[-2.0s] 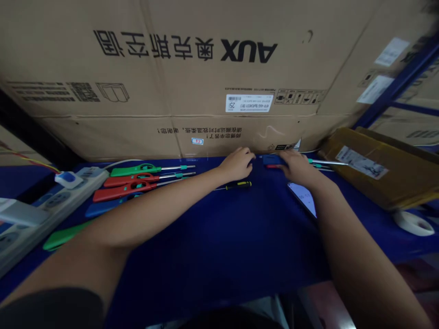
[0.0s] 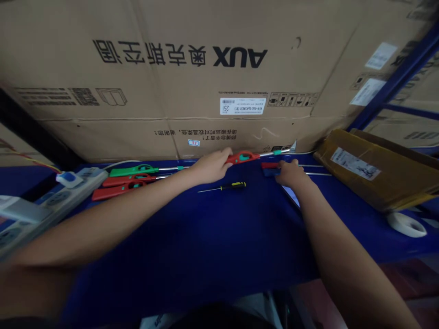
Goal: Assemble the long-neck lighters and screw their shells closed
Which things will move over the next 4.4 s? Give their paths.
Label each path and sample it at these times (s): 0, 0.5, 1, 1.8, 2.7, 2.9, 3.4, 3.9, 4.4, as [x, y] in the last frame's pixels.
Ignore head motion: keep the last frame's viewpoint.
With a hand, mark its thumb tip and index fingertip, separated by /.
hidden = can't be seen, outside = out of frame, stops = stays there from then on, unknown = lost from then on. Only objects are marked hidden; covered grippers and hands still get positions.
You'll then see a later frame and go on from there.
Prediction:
blue long-neck lighter: [276, 173] [278, 170] [280, 167] [277, 165] [275, 164] stops
red lighter body shell: [240, 158] [198, 217] [194, 214] [196, 215] [195, 215] [196, 215] [196, 214] [195, 213] [201, 215]
green plastic trigger: [244, 158] [208, 214] [204, 212] [206, 213] [205, 213] [205, 212] [206, 211] [207, 210] [215, 212]
metal lighter neck with wires: [273, 153] [244, 206] [242, 206] [244, 207] [244, 207] [244, 206] [245, 206] hidden hidden
left hand: [230, 164]/[232, 160] [194, 222]/[200, 218] [194, 223]/[204, 207] [196, 223]/[205, 210] [196, 223]/[205, 210] [196, 223]/[204, 210] [197, 222]/[205, 208] [192, 223]/[198, 214] [198, 225]/[203, 215]

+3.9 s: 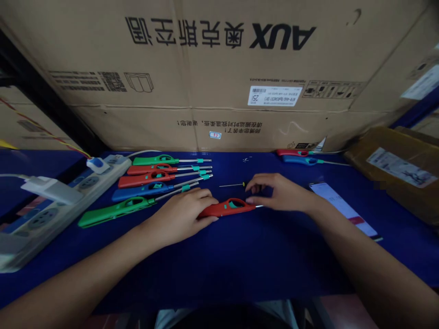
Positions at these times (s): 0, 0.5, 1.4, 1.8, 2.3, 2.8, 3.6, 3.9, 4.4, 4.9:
red lighter body shell: [227, 207] [232, 211] [229, 213] [231, 215] [230, 220] [231, 216] [232, 214] [233, 216] [231, 227] [230, 224]
green plastic trigger: [233, 205] [240, 208] [240, 209] [240, 212] [241, 217] [254, 243] [254, 243] [254, 243] [254, 243] [256, 247]
metal lighter neck with wires: hidden hidden [265, 213] [265, 216] hidden hidden hidden hidden hidden [289, 207]
left hand: [216, 217]/[221, 208] [221, 219]/[226, 209] [221, 219]/[222, 200] [223, 221]/[222, 214] [225, 227]/[226, 223] [223, 222]/[226, 209] [222, 221]/[226, 212] [220, 220]/[225, 214] [223, 229]/[221, 218] [223, 233]/[219, 223]
right hand: [249, 199]/[248, 193] [249, 215]/[251, 213] [250, 186]/[251, 191] [245, 195]/[246, 194] [244, 214]/[240, 204] [245, 211]/[240, 208] [250, 211]/[246, 208] [250, 216]/[237, 207] [255, 255]/[256, 244] [260, 259]/[259, 245]

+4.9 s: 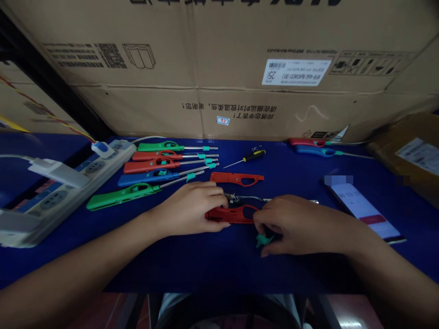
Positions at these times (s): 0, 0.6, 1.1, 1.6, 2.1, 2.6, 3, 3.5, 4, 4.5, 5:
red lighter body shell: [235, 215] [241, 218] [238, 219] [238, 219] [244, 223] [238, 215] stops
green plastic trigger: [263, 240] [256, 191] stops
metal lighter neck with wires: [302, 201] [296, 200] [291, 200] [288, 200] [306, 199] [306, 199] [306, 199] [294, 200] [296, 199] [277, 203] [276, 204]
clear lighter fuel tank: [225, 197] [225, 196] [223, 195] [225, 193] [229, 199] [230, 215] [231, 217] [228, 216] stops
left hand: [228, 223]/[224, 213] [232, 218]/[230, 205] [220, 200]/[225, 195] [225, 195]/[231, 192] [228, 220]/[233, 194] [229, 226]/[231, 209] [229, 224]/[226, 214] [233, 225]/[233, 208] [228, 221]/[230, 215] stops
right hand: [266, 252]/[266, 238] [262, 194]/[260, 193] [248, 200]/[246, 199] [245, 201]/[240, 194] [243, 203]/[238, 202] [246, 218]/[240, 217] [243, 226]/[233, 217] [250, 198]/[242, 200] [246, 203]/[248, 203] [253, 207]/[254, 210] [253, 209]/[252, 210]

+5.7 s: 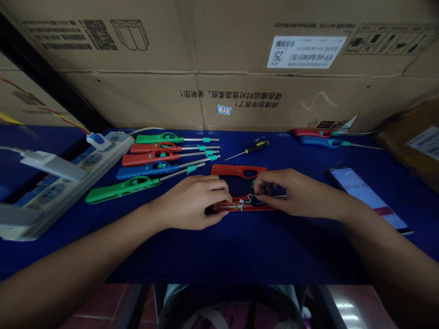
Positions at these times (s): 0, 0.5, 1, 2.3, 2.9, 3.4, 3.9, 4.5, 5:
red lighter body shell: [241, 205] [237, 197] [237, 197] [235, 196] [235, 196] [232, 194] [235, 217] stops
metal lighter neck with wires: [283, 196] [287, 193] [285, 198] [284, 194] [285, 195] [286, 194] [270, 197] [266, 198] [265, 197]
clear lighter fuel tank: [226, 207] [220, 201] [220, 201] [219, 199] [218, 199] [214, 200] hidden hidden [224, 204]
left hand: [225, 209]/[228, 208] [218, 204]/[221, 201] [218, 204]/[220, 200] [217, 203]/[220, 200] [218, 203]/[218, 201] [218, 205]/[224, 192] [246, 206]/[248, 196] [244, 201]/[244, 199] [244, 205]/[244, 200]
right hand: [261, 196]/[259, 198] [277, 197]/[274, 199] [275, 201]/[274, 204] [272, 195]/[269, 201] [272, 199]/[266, 202] [266, 192]/[262, 197] [257, 198]/[250, 205] [251, 201]/[245, 203] [251, 200]/[244, 202]

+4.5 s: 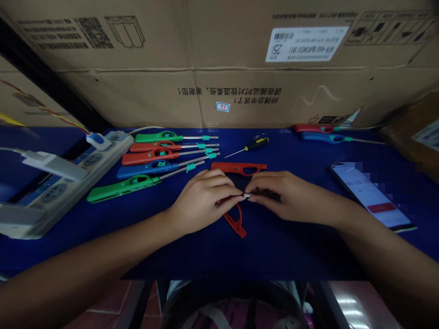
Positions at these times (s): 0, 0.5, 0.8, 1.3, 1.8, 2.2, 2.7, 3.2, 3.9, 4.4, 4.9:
red lighter body shell: [231, 216] [233, 213] [231, 216] [230, 213] [228, 214] [227, 214] [229, 210] [233, 207] [228, 213] [234, 203] [234, 199]
metal lighter neck with wires: [265, 195] [264, 194] [261, 194] [262, 193] [260, 195] [260, 194] [262, 194] [260, 193] [259, 194] [280, 186] [281, 185]
left hand: [243, 198]/[243, 196] [243, 203]/[243, 197] [243, 198]/[242, 197] [243, 198]/[244, 195] [242, 197]/[244, 195] [242, 198]/[243, 195] [242, 199]/[241, 191] [241, 196]/[243, 193] [240, 195]/[238, 198] [238, 209]/[241, 192] [233, 197]/[240, 191]

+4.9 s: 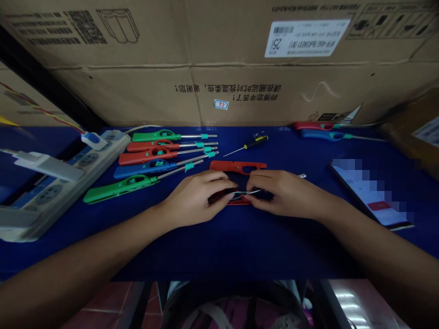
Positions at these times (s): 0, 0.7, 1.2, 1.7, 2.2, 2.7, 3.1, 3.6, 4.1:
metal lighter neck with wires: [281, 184] [272, 182] [269, 183] [265, 191] [264, 189] [267, 194] [266, 191] [269, 191] [270, 195]
clear lighter fuel tank: [221, 202] [221, 199] [219, 197] [219, 199] [220, 204] [220, 205] [220, 207] [214, 202] [213, 196]
left hand: [232, 197]/[239, 190] [232, 200]/[237, 191] [231, 198]/[238, 192] [231, 201]/[238, 194] [230, 202]/[242, 196] [233, 205]/[247, 200] [232, 206]/[240, 199] [228, 203]/[232, 203] [227, 195]/[234, 190]
right hand: [249, 197]/[251, 198] [246, 195]/[246, 197] [249, 189]/[242, 197] [251, 190]/[243, 199] [251, 192]/[246, 200] [251, 198]/[248, 200] [253, 198]/[252, 202] [255, 201]/[256, 203] [258, 200]/[258, 203]

